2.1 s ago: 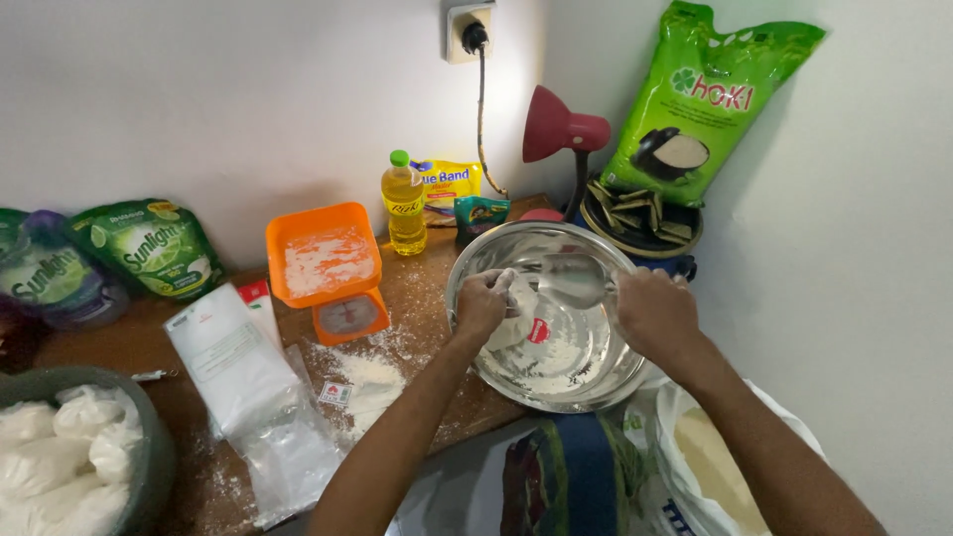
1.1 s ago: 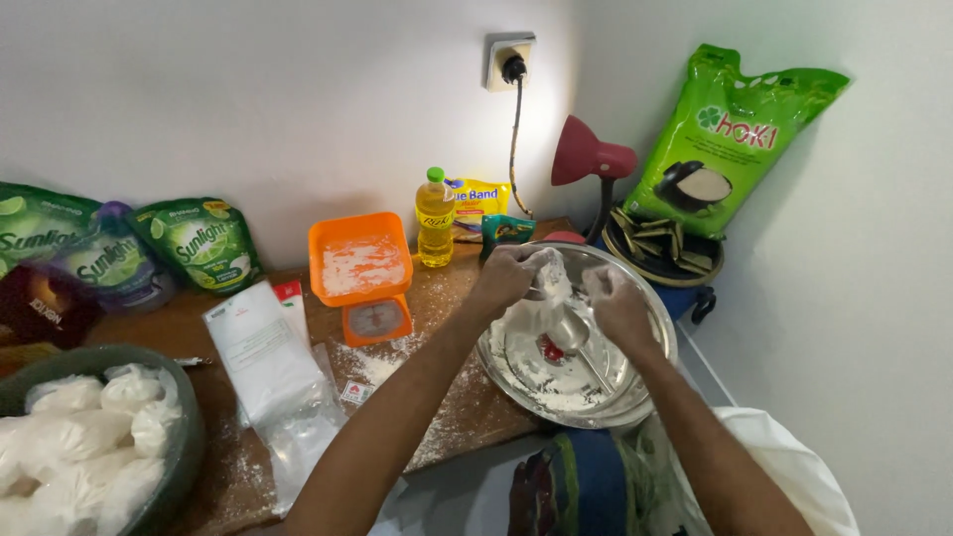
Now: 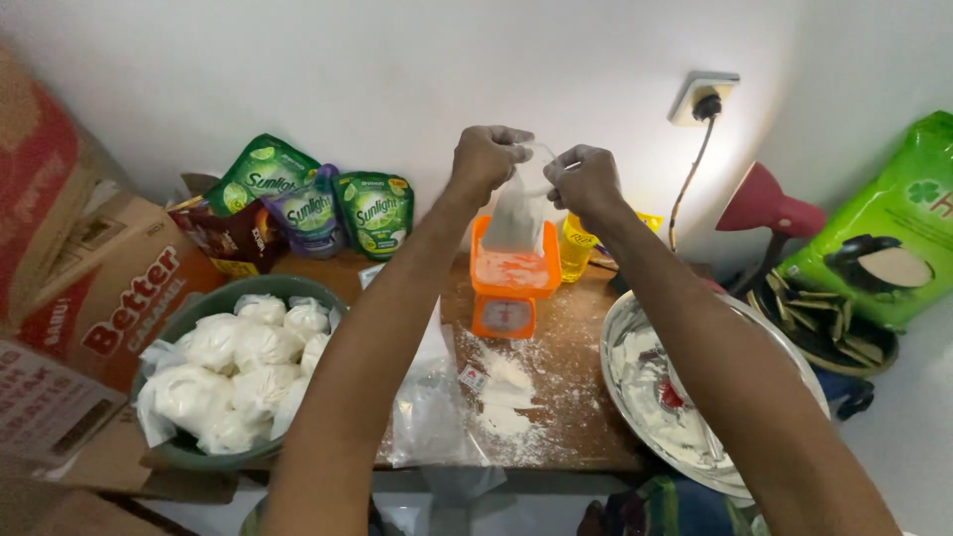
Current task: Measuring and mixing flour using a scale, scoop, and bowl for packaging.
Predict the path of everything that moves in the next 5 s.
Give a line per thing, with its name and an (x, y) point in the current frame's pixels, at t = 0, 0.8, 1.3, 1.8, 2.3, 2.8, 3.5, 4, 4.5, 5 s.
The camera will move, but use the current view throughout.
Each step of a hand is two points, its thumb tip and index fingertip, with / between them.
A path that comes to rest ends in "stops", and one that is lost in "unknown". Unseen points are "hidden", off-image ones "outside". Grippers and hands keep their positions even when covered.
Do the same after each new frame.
metal scoop: (685, 393) (685, 393) (685, 393) (685, 393) (685, 393) (685, 393) (685, 393) (685, 393) (687, 381) (715, 355)
small clear plastic bag of flour: (515, 217) (521, 229) (523, 233) (525, 235) (551, 211) (676, 324) (681, 374) (673, 367) (670, 339) (691, 307)
left hand: (530, 153)/(529, 140) (529, 183)/(503, 167) (529, 180)/(504, 172) (528, 181)/(510, 184) (559, 144)/(566, 157) (688, 262)/(662, 250) (680, 343)/(682, 334) (667, 331)/(668, 321) (683, 306)/(668, 304) (704, 272)/(687, 269)
right hand: (548, 164)/(552, 168) (538, 188)/(551, 194) (534, 180)/(554, 186) (542, 185)/(561, 192) (591, 157)/(583, 163) (700, 259)/(700, 268) (705, 337)/(698, 338) (714, 356)/(705, 361) (682, 422)/(688, 424) (735, 360)/(740, 359)

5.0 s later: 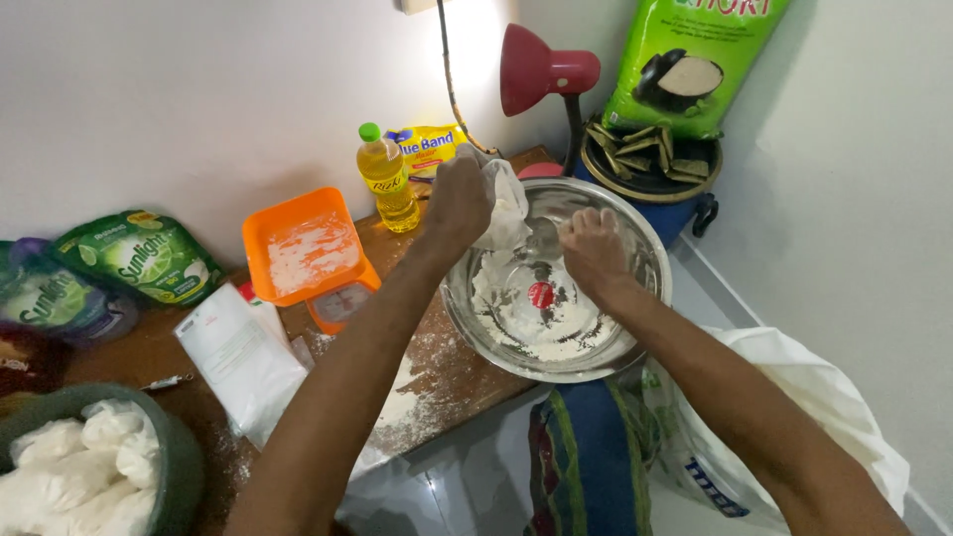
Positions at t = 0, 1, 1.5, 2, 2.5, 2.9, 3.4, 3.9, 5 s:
metal scoop: (551, 241) (543, 332) (604, 261) (564, 310) (531, 296) (559, 224) (541, 215) (608, 278) (541, 265)
small clear plastic bag of flour: (503, 208) (493, 191) (503, 233) (498, 255) (491, 259) (501, 261) (491, 259) (492, 240) (484, 255)
left hand: (498, 168)/(485, 170) (485, 144)/(473, 149) (500, 198)/(490, 202) (494, 220)/(489, 225) (485, 228)/(478, 235) (498, 234)/(492, 240) (485, 229)/(482, 234) (487, 209)/(482, 215) (482, 222)/(477, 228)
right hand: (574, 236)/(578, 232) (565, 324)/(558, 322) (605, 209)/(631, 227) (605, 298)/(611, 301) (572, 291)/(556, 289) (604, 219)/(594, 207) (591, 203)/(589, 203) (629, 249)/(643, 257) (588, 260)/(573, 259)

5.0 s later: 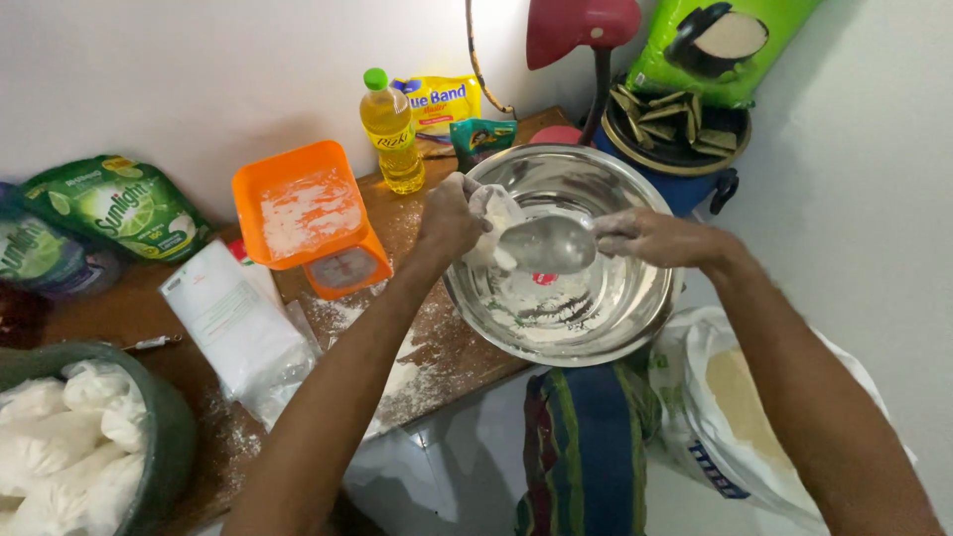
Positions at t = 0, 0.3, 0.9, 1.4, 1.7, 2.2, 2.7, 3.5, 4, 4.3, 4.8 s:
metal scoop: (555, 243) (556, 205) (624, 236) (626, 274) (593, 296) (527, 298) (510, 287) (532, 209) (609, 211) (611, 224) (558, 244)
left hand: (493, 192)/(487, 198) (499, 203)/(496, 208) (496, 202)/(491, 210) (486, 204)/(484, 209) (488, 200)/(486, 208) (488, 200)/(487, 207) (481, 192)/(477, 201) (488, 201)/(486, 208) (486, 191)/(487, 199) (486, 175)/(484, 181) (483, 171)/(481, 178)
right hand: (605, 240)/(588, 237) (608, 195)/(611, 191) (645, 201)/(661, 219) (649, 241)/(640, 225) (612, 279)/(613, 277) (570, 299)/(572, 308) (545, 289)/(531, 292) (589, 193)/(583, 194) (650, 196)/(655, 197) (635, 201)/(650, 208) (577, 220)/(587, 228)

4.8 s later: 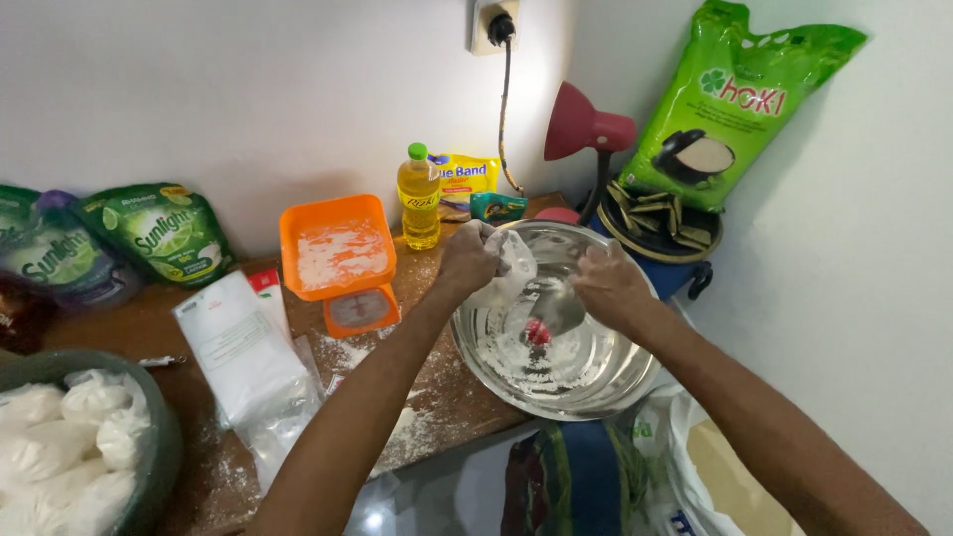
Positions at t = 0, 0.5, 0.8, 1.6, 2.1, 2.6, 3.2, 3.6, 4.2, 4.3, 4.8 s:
metal scoop: (561, 305) (571, 319) (588, 335) (518, 341) (509, 330) (597, 271) (567, 253) (551, 314) (538, 324) (526, 343) (526, 343)
small clear plastic bag of flour: (509, 271) (510, 274) (509, 271) (506, 269) (501, 257) (513, 273) (511, 292) (511, 275) (489, 243) (492, 235) (447, 220)
left hand: (506, 234)/(502, 239) (507, 244)/(504, 247) (503, 243)/(500, 245) (504, 233)/(500, 241) (496, 208)/(496, 219) (510, 236)/(505, 243) (509, 254)/(508, 262) (506, 233)/(508, 242) (493, 175)/(495, 191) (489, 169)/(491, 183) (430, 134)/(431, 152)
right hand: (580, 286)/(588, 293) (584, 290)/(590, 294) (598, 306)/(605, 309) (561, 355)/(541, 351) (538, 337)/(528, 341) (642, 276)/(627, 266) (625, 260)/(624, 248) (593, 338)/(593, 328) (556, 321)/(574, 339) (553, 260)/(557, 262) (465, 165)/(461, 158)

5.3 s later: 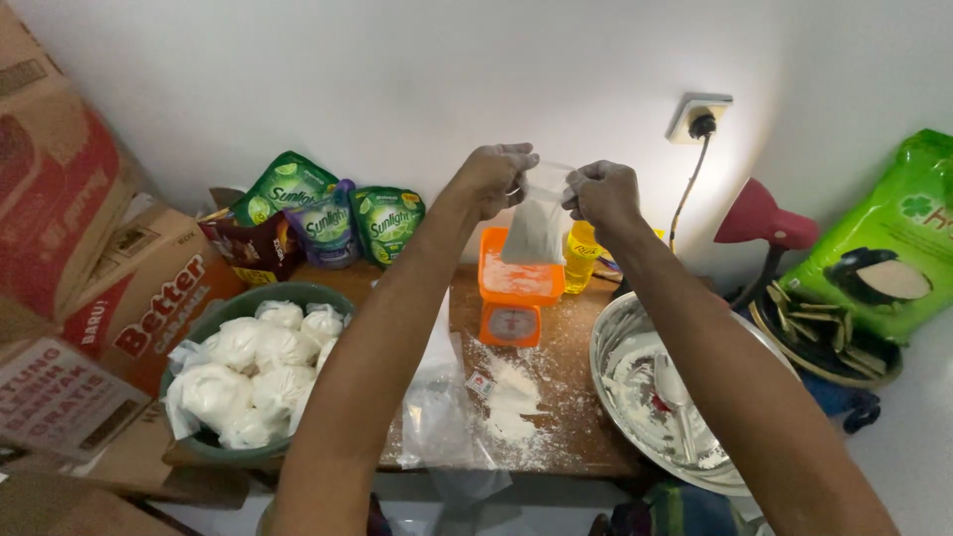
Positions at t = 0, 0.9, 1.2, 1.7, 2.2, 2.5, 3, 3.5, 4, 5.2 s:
small clear plastic bag of flour: (536, 226) (523, 235) (523, 237) (527, 234) (526, 240) (530, 218) (544, 246) (527, 332) (513, 385) (512, 386)
left hand: (539, 156)/(529, 152) (522, 179)/(506, 185) (522, 180)/(499, 186) (521, 178)/(503, 188) (518, 192)/(519, 197) (530, 160)/(530, 166) (523, 171)/(524, 172) (508, 286)/(511, 284) (503, 347)/(503, 342) (502, 392)/(489, 354)
right hand: (571, 172)/(573, 179) (547, 200)/(551, 208) (541, 194)/(551, 202) (540, 190)/(554, 201) (548, 197)/(554, 202) (563, 169)/(562, 178) (575, 191)/(577, 188) (556, 285)/(555, 289) (543, 344)/(541, 338) (537, 366)/(534, 371)

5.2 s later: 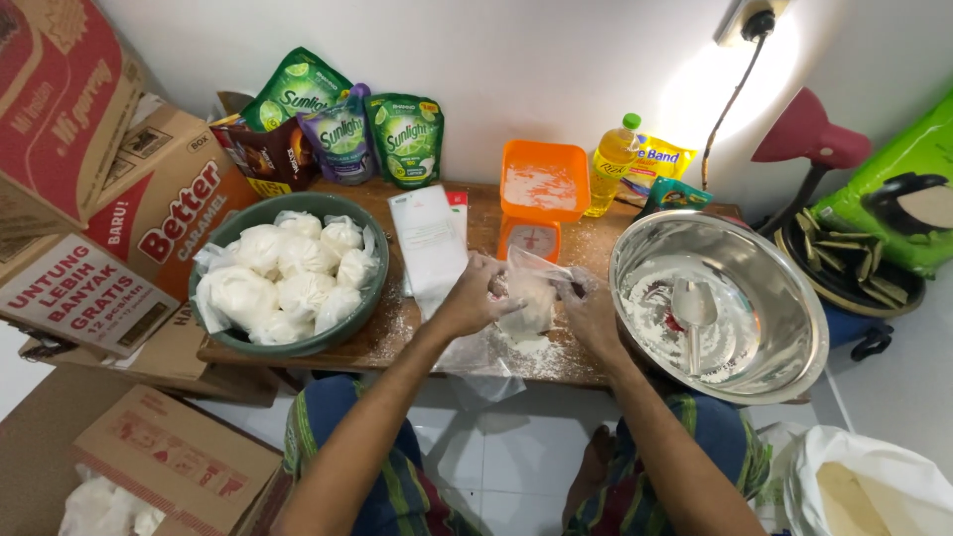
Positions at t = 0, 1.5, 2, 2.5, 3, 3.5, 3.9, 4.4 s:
small clear plastic bag of flour: (529, 301) (571, 291) (581, 288) (593, 294) (572, 314) (508, 317) (406, 275) (334, 239)
left hand: (519, 306)/(506, 269) (567, 288)/(574, 287) (594, 251)/(597, 260) (615, 245)/(617, 265) (564, 285)/(564, 283) (492, 289)/(512, 288) (390, 267)/(400, 262) (352, 256)/(357, 245)
right hand: (555, 282)/(551, 288) (551, 292)/(542, 293) (522, 316)/(587, 303) (628, 298)/(595, 284) (580, 281)/(558, 286) (528, 285)/(524, 298) (389, 292)/(420, 242) (308, 249)/(320, 224)

